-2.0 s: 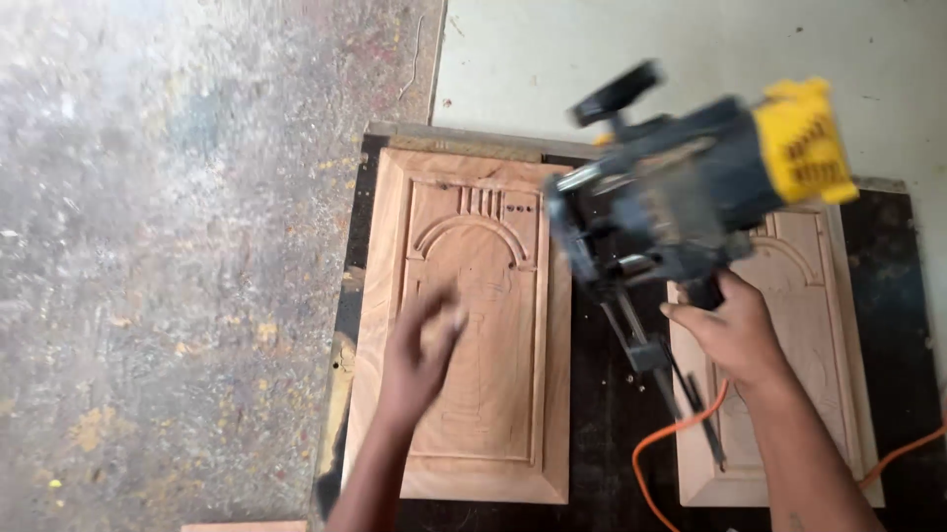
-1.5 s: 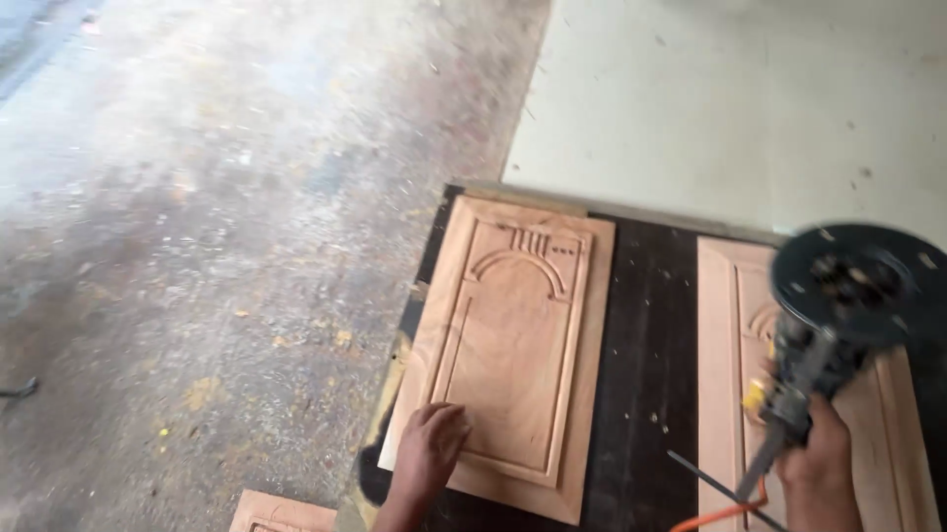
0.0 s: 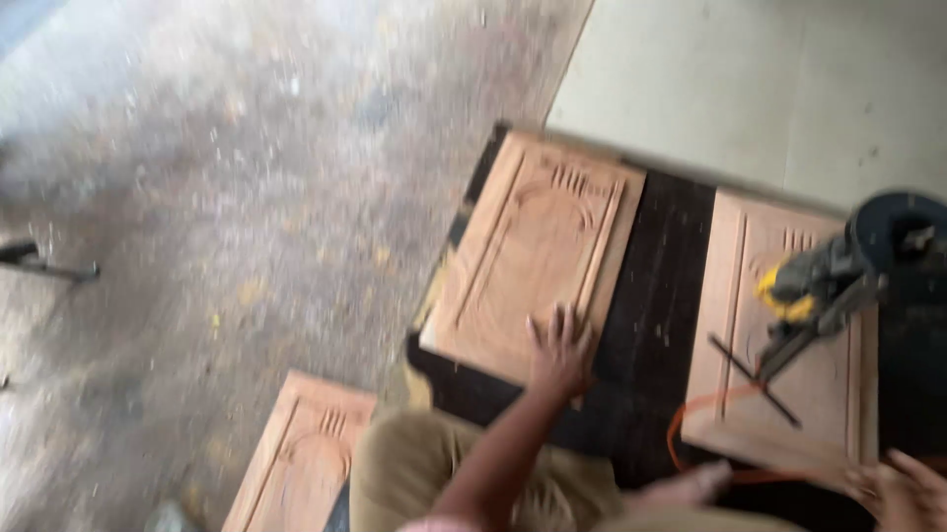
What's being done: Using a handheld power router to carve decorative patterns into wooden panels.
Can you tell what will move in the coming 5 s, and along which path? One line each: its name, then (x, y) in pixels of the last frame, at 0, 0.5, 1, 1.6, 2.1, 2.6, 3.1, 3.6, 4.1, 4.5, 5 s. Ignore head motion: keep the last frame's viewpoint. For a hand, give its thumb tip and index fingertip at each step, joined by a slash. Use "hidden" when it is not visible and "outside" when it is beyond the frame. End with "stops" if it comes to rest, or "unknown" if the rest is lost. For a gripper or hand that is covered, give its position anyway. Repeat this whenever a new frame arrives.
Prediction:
carved wooden panel: (533, 263) (517, 271) (511, 287) (494, 303) (516, 274) (544, 259) (561, 253) (565, 254) (562, 255) (560, 251) (550, 235)
left hand: (597, 373)/(590, 318) (465, 398)/(504, 339) (523, 418)/(472, 363) (489, 344)/(432, 316) (466, 310)/(455, 280) (488, 301)/(482, 273) (496, 359)/(490, 284) (495, 348)/(492, 288) (493, 351)/(487, 286) (486, 344)/(482, 285) (495, 331)/(488, 298)
right hand: (879, 459)/(870, 470) (568, 411)/(569, 393) (564, 334)/(584, 300) (538, 357)/(554, 342) (592, 346)/(623, 334) (590, 351)/(626, 355) (578, 376)/(619, 364) (581, 374)/(621, 364) (572, 372)/(617, 366) (565, 368)/(611, 361) (568, 360)/(599, 342)

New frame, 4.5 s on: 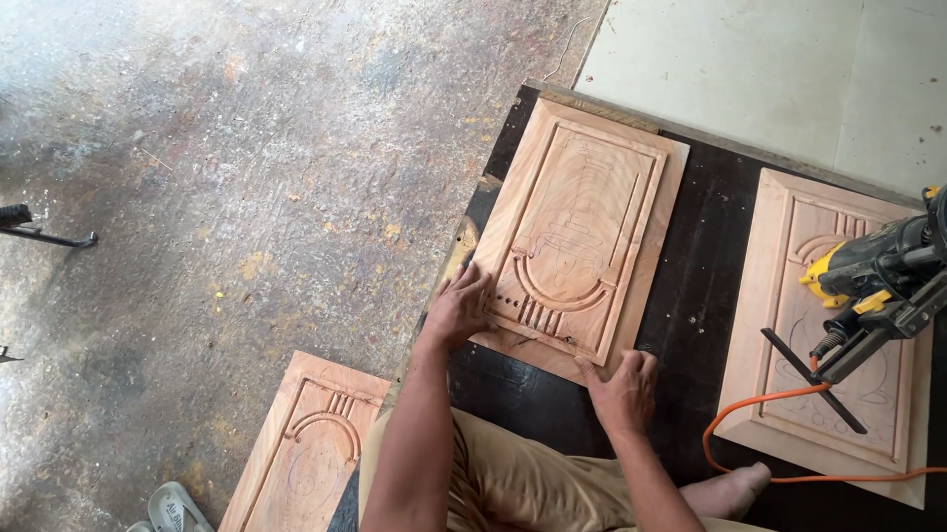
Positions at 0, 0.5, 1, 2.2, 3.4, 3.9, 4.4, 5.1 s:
carved wooden panel: (574, 236) (566, 223) stops
left hand: (493, 333)/(490, 271) (503, 320)/(497, 285) (570, 482)/(548, 470) (596, 509)/(574, 488) (533, 399)/(525, 375) (537, 395)/(525, 365) (543, 391)/(529, 344) (538, 391)/(527, 332)
right hand: (576, 361)/(626, 355) (579, 352)/(613, 334) (809, 515)/(810, 494) outside (542, 471)/(542, 453) (555, 473)/(556, 454) (557, 479)/(560, 457) (559, 483)/(558, 460)

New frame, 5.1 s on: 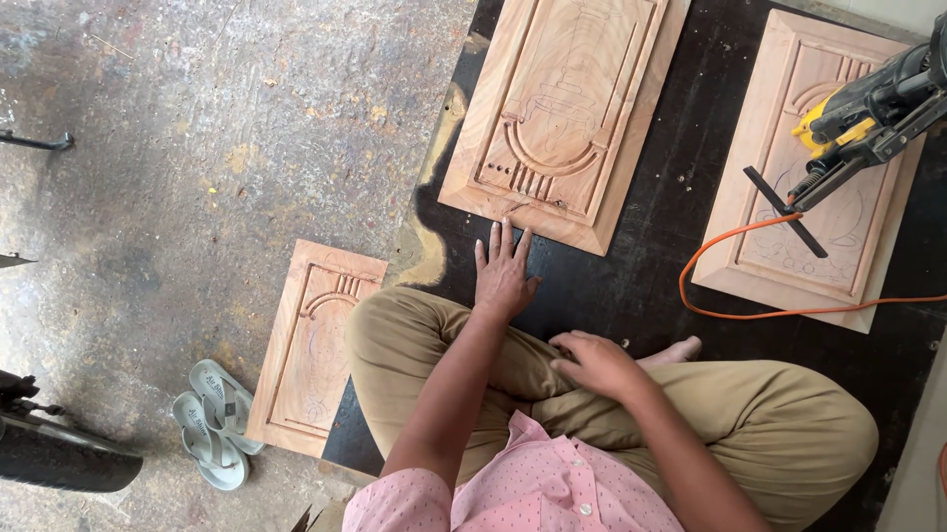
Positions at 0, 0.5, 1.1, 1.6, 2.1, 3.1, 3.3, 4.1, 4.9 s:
yellow and black power router: (880, 106) (880, 106) (877, 77) (869, 86) (847, 111) (837, 91) (837, 91) (827, 103) (817, 85)
left hand: (538, 281)/(525, 225) (535, 275)/(517, 218) (514, 298)/(490, 242) (508, 294)/(487, 237) (506, 292)/(488, 235) (746, 268)/(743, 235) (764, 305)/(753, 280) (757, 277)/(746, 251) (784, 271)/(770, 269)

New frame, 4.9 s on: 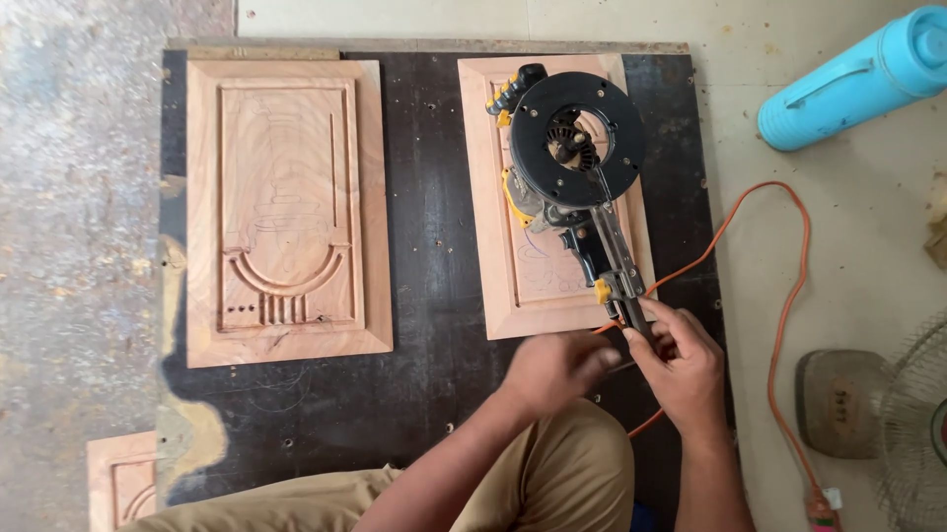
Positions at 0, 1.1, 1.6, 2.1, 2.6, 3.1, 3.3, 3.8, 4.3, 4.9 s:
yellow and black power router: (570, 166) (544, 146) stops
left hand: (612, 356)/(604, 346) (591, 304)/(594, 224) (590, 297)/(597, 222) (596, 277)/(582, 287) (590, 267)/(574, 297) (588, 267)/(572, 296) (588, 266)/(573, 295) (585, 262)/(571, 291) (588, 262)/(575, 292) (591, 263)/(577, 296)
right hand: (630, 330)/(643, 300) (622, 328)/(640, 306) (620, 313)/(635, 291) stops

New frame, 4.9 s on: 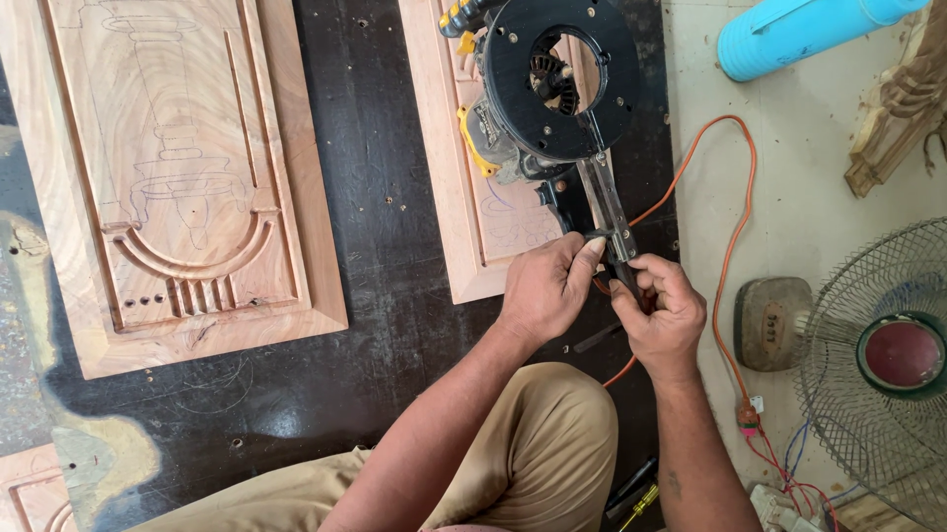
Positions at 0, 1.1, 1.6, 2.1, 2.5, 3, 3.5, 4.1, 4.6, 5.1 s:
left hand: (597, 240)/(577, 275) (575, 241)/(591, 269) (575, 238)/(589, 271) (577, 235)/(591, 272) (587, 236)/(593, 274) (591, 245)/(592, 276) (602, 260)/(581, 272) (600, 269)/(576, 250) (599, 269)/(572, 255) (583, 266)/(562, 243)

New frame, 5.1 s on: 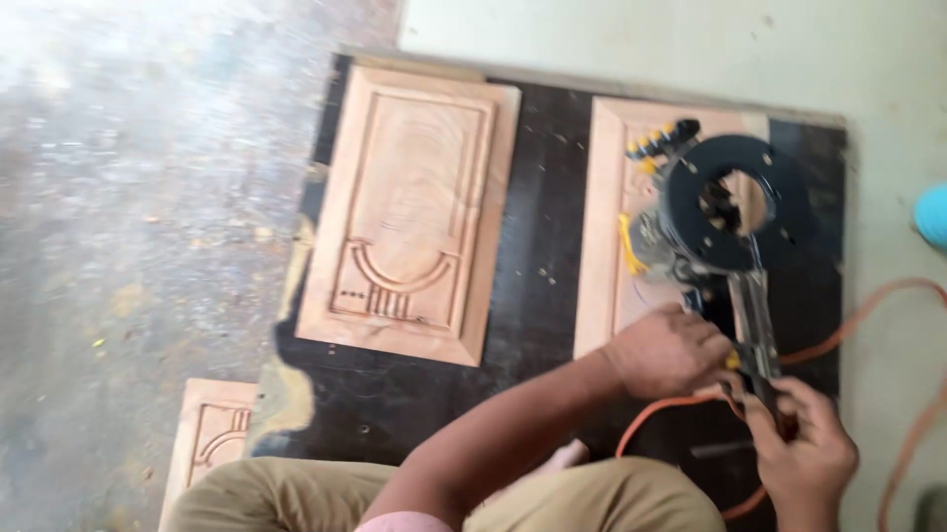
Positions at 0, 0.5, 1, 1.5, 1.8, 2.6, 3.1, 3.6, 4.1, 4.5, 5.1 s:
yellow and black power router: (713, 222) (756, 211) (748, 204) (684, 213) (599, 206) (484, 259) (457, 265) (461, 263) (467, 261) (476, 257) (476, 251)
left hand: (730, 380)/(711, 352) (673, 365)/(673, 332) (415, 282)/(399, 263) (451, 316)/(408, 259) (419, 279)/(411, 255) (440, 299)/(420, 254) (460, 274)/(455, 252) (465, 276)/(462, 260) (463, 271)/(462, 252) (455, 267)/(462, 253) (447, 263)/(462, 252)
right hand: (754, 398)/(777, 383) (834, 301)/(814, 293) (768, 300)/(742, 294) (713, 290)/(701, 280) (655, 295)/(667, 284) (577, 296)/(575, 276) (564, 289)/(560, 268) (570, 286)/(563, 265) (570, 279)/(566, 259) (581, 275)/(583, 250) (580, 268)/(584, 245)

